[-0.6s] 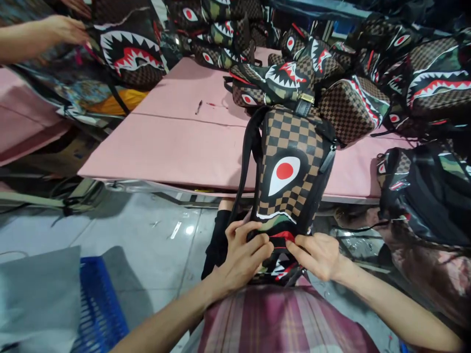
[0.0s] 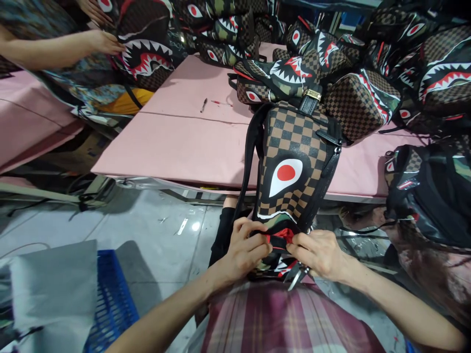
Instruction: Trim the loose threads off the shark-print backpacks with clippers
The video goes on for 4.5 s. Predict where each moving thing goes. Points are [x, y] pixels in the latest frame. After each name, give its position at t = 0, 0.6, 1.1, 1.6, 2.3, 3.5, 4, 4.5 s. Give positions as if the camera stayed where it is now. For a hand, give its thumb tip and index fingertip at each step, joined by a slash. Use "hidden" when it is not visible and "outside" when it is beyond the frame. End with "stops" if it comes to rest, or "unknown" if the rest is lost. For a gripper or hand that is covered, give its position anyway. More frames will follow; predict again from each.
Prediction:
checkered shark-print backpack: [293, 186] [305, 186] [315, 185] [267, 189] [274, 190] [271, 190] [243, 193] [263, 206]
small black thread clippers: [298, 277] [377, 228] [340, 230] [309, 200] [313, 206] [319, 198] [310, 202] [301, 205]
left hand: [268, 239]/[267, 252] [292, 237]/[299, 241] [310, 247]/[321, 253] [248, 216]/[249, 216] [283, 225]/[279, 227] [271, 220]/[269, 221] [204, 207]/[220, 209] [204, 166]/[206, 164]
right hand: [299, 252]/[289, 250] [337, 227]/[335, 233] [323, 228]/[323, 227] [305, 201]/[298, 199] [319, 207]/[318, 201] [321, 198]/[322, 193] [288, 181]/[284, 189] [290, 210]/[289, 186]

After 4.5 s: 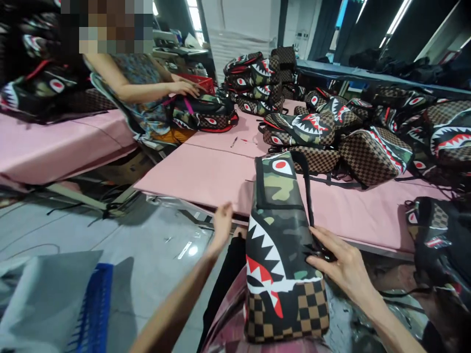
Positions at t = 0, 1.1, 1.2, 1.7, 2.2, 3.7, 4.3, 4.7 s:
checkered shark-print backpack: [283, 247] [276, 258] [276, 257] [278, 247] [279, 240] [294, 260] [309, 182] [308, 181]
small black thread clippers: [321, 252] [290, 243] [292, 240] [308, 270] [286, 321] [331, 233] [372, 242] [364, 170]
left hand: [232, 200]/[233, 198] [289, 221]/[302, 212] [291, 221]/[301, 213] [258, 238]/[254, 250] [274, 264]/[272, 269] unknown
right hand: [310, 256]/[309, 230] [282, 249]/[278, 248] [279, 250]/[278, 252] [295, 272]/[286, 255] [291, 286]/[277, 278] [316, 231]/[313, 220] [347, 222]/[344, 208] [349, 163]/[351, 156]

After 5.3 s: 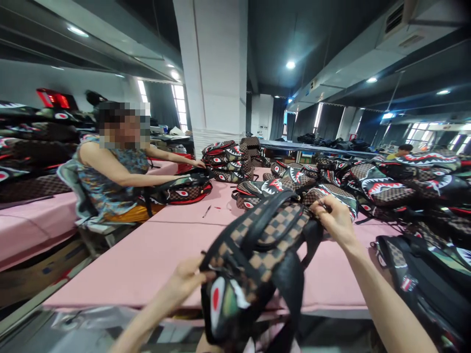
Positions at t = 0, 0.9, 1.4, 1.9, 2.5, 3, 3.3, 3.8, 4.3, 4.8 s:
checkered shark-print backpack: [258, 265] [253, 254] [253, 259] [253, 269] [252, 259] [260, 252] [261, 247] [278, 261] [256, 326] [252, 307]
small black thread clippers: [322, 207] [295, 196] [285, 185] [263, 200] [274, 183] [296, 227] [293, 219] [341, 231] [278, 251] [250, 245]
left hand: [222, 265]/[224, 265] [272, 272]/[270, 238] [256, 277]/[262, 217] [263, 320]/[241, 276] [267, 214]/[248, 234] [270, 181]/[265, 195] [225, 212]/[225, 227] [222, 201]/[258, 216] [241, 242]/[247, 251] [238, 249]/[237, 240]
right hand: [313, 204]/[315, 209] [282, 196]/[277, 191] [267, 199]/[266, 204] [251, 201]/[259, 210] [268, 182]/[271, 192] [281, 226]/[285, 234] [281, 220]/[289, 227] [313, 229]/[313, 226] [273, 250]/[274, 254] [251, 246]/[251, 250]

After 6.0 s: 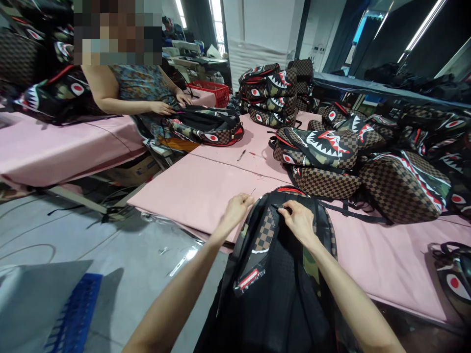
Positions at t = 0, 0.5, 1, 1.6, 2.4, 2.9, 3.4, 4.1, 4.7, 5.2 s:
checkered shark-print backpack: [274, 275] [276, 264] [273, 264] [272, 264] [272, 263] [273, 267] [278, 277] [284, 286] [282, 294] [285, 294]
small black thread clippers: [283, 209] [276, 189] [269, 189] [270, 189] [269, 189] [281, 184] [333, 256] [329, 305] outside [277, 305]
left hand: [251, 197]/[250, 205] [267, 191]/[269, 192] [262, 190]/[267, 191] [263, 193]/[268, 192] [264, 192]/[267, 192] [257, 189]/[260, 192] [265, 246]/[270, 242] [254, 307]/[263, 298] [255, 310]/[267, 310] [264, 319]/[271, 307]
right hand: [281, 208]/[282, 206] [275, 189]/[281, 191] [270, 187]/[277, 188] [270, 187]/[275, 188] [270, 188]/[273, 189] [278, 185]/[280, 188] [328, 250]/[323, 249] [322, 304]/[316, 285] outside [272, 304]/[272, 301]

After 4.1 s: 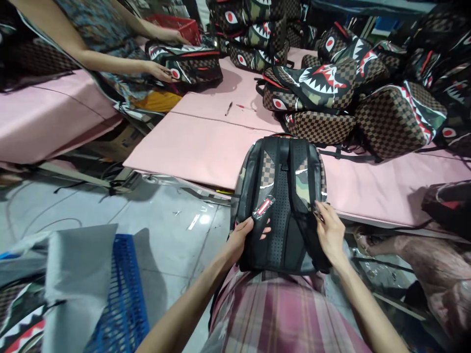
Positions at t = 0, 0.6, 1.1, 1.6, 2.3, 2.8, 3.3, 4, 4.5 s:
small black thread clippers: [319, 214] [262, 255] [276, 218] [375, 238] [276, 218] [333, 222] [334, 222] [330, 212] [330, 188]
left hand: [258, 218]/[265, 216] [258, 220]/[269, 223] [266, 224]/[272, 221] unknown
right hand: [313, 213]/[309, 203] [264, 250]/[259, 255] [272, 218]/[272, 217] [369, 235]/[370, 229] [272, 224]/[271, 216] [327, 221]/[324, 222] [324, 224]/[323, 226] [320, 212]/[323, 221] [331, 191]/[331, 183]

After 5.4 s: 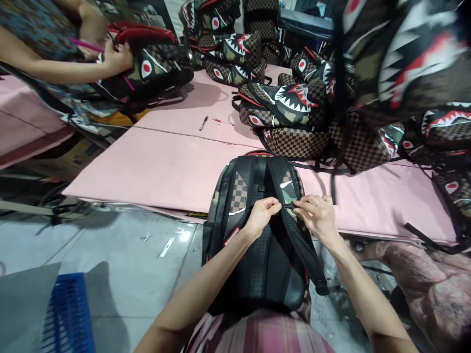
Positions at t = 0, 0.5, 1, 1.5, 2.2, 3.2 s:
small black thread clippers: [291, 206] [289, 207] [290, 207] [305, 203] [298, 215] [297, 217]
left hand: [284, 206]/[279, 212] [285, 206]/[280, 212] [286, 206]/[280, 211] [285, 206]/[280, 211] [276, 209]/[277, 213] [281, 218]/[281, 216]
right hand: [295, 208]/[293, 204] [295, 208]/[293, 206] [295, 210]/[293, 204] [302, 203]/[299, 200] [288, 212]/[285, 214] [290, 214]/[286, 217]

